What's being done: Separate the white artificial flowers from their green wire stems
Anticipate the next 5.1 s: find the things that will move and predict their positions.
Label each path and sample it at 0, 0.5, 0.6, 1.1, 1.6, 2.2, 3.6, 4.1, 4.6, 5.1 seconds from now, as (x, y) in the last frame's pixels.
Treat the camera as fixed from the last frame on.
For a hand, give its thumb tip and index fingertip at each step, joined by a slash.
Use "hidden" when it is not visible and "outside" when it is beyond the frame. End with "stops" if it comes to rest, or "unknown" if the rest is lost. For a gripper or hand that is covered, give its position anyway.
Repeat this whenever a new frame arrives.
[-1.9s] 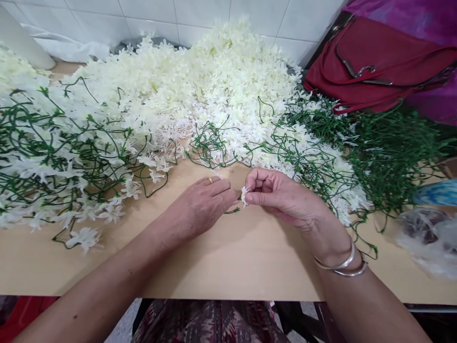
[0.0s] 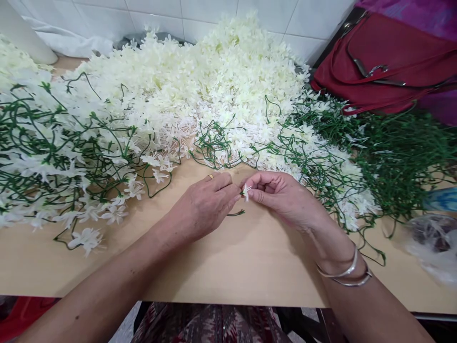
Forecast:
bent green wire stem: (240, 191) (216, 178) (217, 182) (221, 198) (221, 198) (221, 198) (221, 198) (221, 198) hidden hidden
small white artificial flower: (246, 192) (222, 174) (221, 173) (221, 173) (221, 173) (221, 173) (221, 173) hidden hidden hidden
small white artificial flower: hidden hidden hidden hidden hidden hidden hidden (227, 175) (237, 188) (240, 190)
left hand: (236, 195)/(230, 204) (228, 175)/(228, 179) (207, 163)/(216, 173) (189, 145)/(198, 136) (224, 170)/(226, 160) (217, 176)/(219, 179) (234, 145)/(237, 144) (225, 175)/(224, 176) (235, 188)/(237, 185) (233, 199)/(238, 191)
right hand: (240, 193)/(247, 194) (247, 176)/(249, 178) (248, 176)/(251, 177) (224, 189)/(215, 182) (254, 173)/(249, 176) (252, 174)/(252, 181) (259, 171)/(259, 177) (253, 178)/(253, 183) (242, 192)/(241, 195) (242, 188)/(243, 184)

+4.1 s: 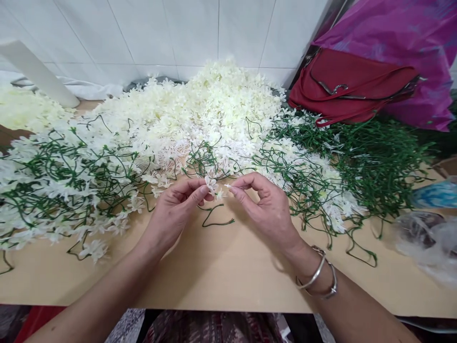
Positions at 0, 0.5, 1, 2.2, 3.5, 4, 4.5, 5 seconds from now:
bent green wire stem: (204, 208) hidden hidden (200, 184) (208, 224) (207, 225) (207, 226) (207, 223)
small white artificial flower: hidden hidden hidden (214, 185) (226, 224) (226, 225) (225, 228) (226, 222)
small white artificial flower: (212, 187) (220, 197) (223, 198) (227, 196) (219, 204) stops
left hand: (209, 187)/(210, 188) (218, 197)/(221, 195) (218, 207)/(223, 199) (193, 189)/(195, 187) (214, 204)/(214, 206) (216, 203)/(213, 208) (215, 203)/(213, 208) (215, 203)/(215, 204)
right hand: (233, 188)/(233, 192) (226, 200)/(224, 203) (225, 197)/(225, 193) (226, 195)/(231, 195) (219, 201)/(224, 205) (214, 201)/(220, 205) (212, 200)/(220, 205) (216, 201)/(220, 196)

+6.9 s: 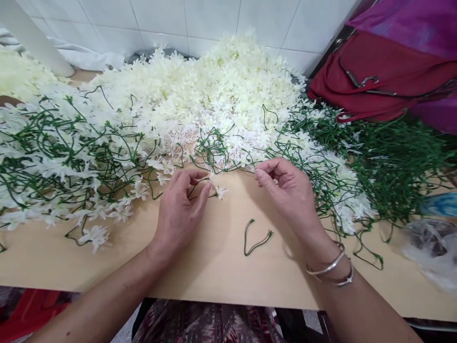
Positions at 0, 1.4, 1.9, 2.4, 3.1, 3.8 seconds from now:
bent green wire stem: (196, 191) (200, 180) hidden hidden hidden hidden
left hand: (207, 184)/(207, 178) (233, 202)/(238, 190) (233, 197)/(234, 192) (222, 193)/(221, 198) (222, 187)/(223, 188) (221, 184)/(219, 186)
right hand: (258, 170)/(257, 175) (252, 176)/(253, 171) (238, 188)/(224, 177) (286, 167)/(275, 157) (284, 163)/(280, 163) (239, 189)/(239, 192)

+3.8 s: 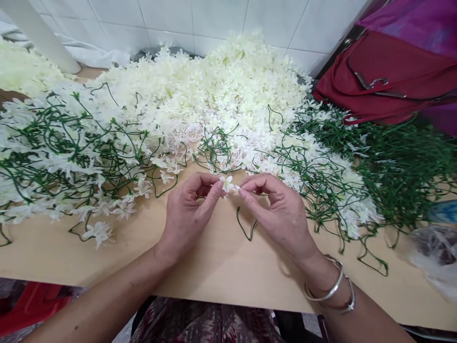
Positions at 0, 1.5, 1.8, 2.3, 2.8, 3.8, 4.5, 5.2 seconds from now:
small white artificial flower: hidden hidden hidden (226, 177) (213, 174) hidden hidden hidden
thin white flower stamen: (238, 189) (218, 226) stops
left hand: (224, 184)/(222, 186) (234, 186)/(231, 186) (233, 185)/(231, 188) (223, 175)/(219, 177) (210, 169)/(210, 173) (234, 187)/(233, 191) (237, 191)/(237, 191) (241, 199)/(238, 192)
right hand: (242, 189)/(243, 193) (236, 190)/(234, 189) (241, 188)/(236, 185) (235, 195)/(236, 199) (246, 186)/(245, 184) (240, 186)/(237, 190) (241, 187)/(241, 190) (242, 190)/(241, 198)

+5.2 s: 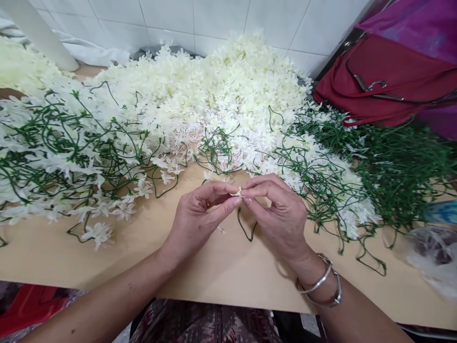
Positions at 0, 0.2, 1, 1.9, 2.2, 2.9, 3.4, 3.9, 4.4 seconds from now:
V-shaped green wire stem: (248, 228) (248, 228) (246, 231) (240, 236) (224, 216) (224, 210) (226, 216) stops
small white artificial flower: (238, 192) (239, 192) (255, 179) (255, 177) (254, 178) (246, 192) (245, 195) (240, 197) (235, 197)
left hand: (243, 200)/(240, 193) (244, 200)/(243, 191) (242, 211)/(238, 213) (247, 223)/(241, 223) (225, 201)/(223, 206) (229, 195)/(229, 190) (230, 197)/(231, 198) (234, 199)/(231, 202) (233, 193)/(229, 199)
right hand: (244, 191)/(243, 199) (247, 190)/(243, 198) (259, 178)/(259, 179) (260, 178)/(261, 176) (259, 179)/(260, 178) (247, 188)/(248, 188) (245, 193)/(246, 192) (239, 194)/(241, 195) (233, 193)/(236, 195)

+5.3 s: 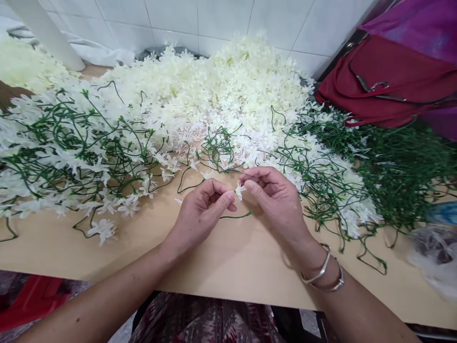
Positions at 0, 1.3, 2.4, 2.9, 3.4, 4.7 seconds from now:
V-shaped green wire stem: (229, 215) (222, 225) (222, 225) (222, 225) (222, 225) (240, 227)
small white artificial flower: (239, 191) (248, 216) stops
small white artificial flower: hidden hidden (249, 153) (252, 154) (279, 172) (288, 197)
left hand: (235, 192)/(231, 198) (184, 211)/(191, 210) (250, 153)/(255, 152) (254, 149)/(251, 152) (278, 174)/(268, 177) (248, 235)/(244, 238)
right hand: (243, 182)/(246, 175) (262, 171)/(254, 173) (301, 194)/(308, 189) (307, 189)/(312, 192) (292, 183)/(304, 180) (290, 194)/(294, 195)

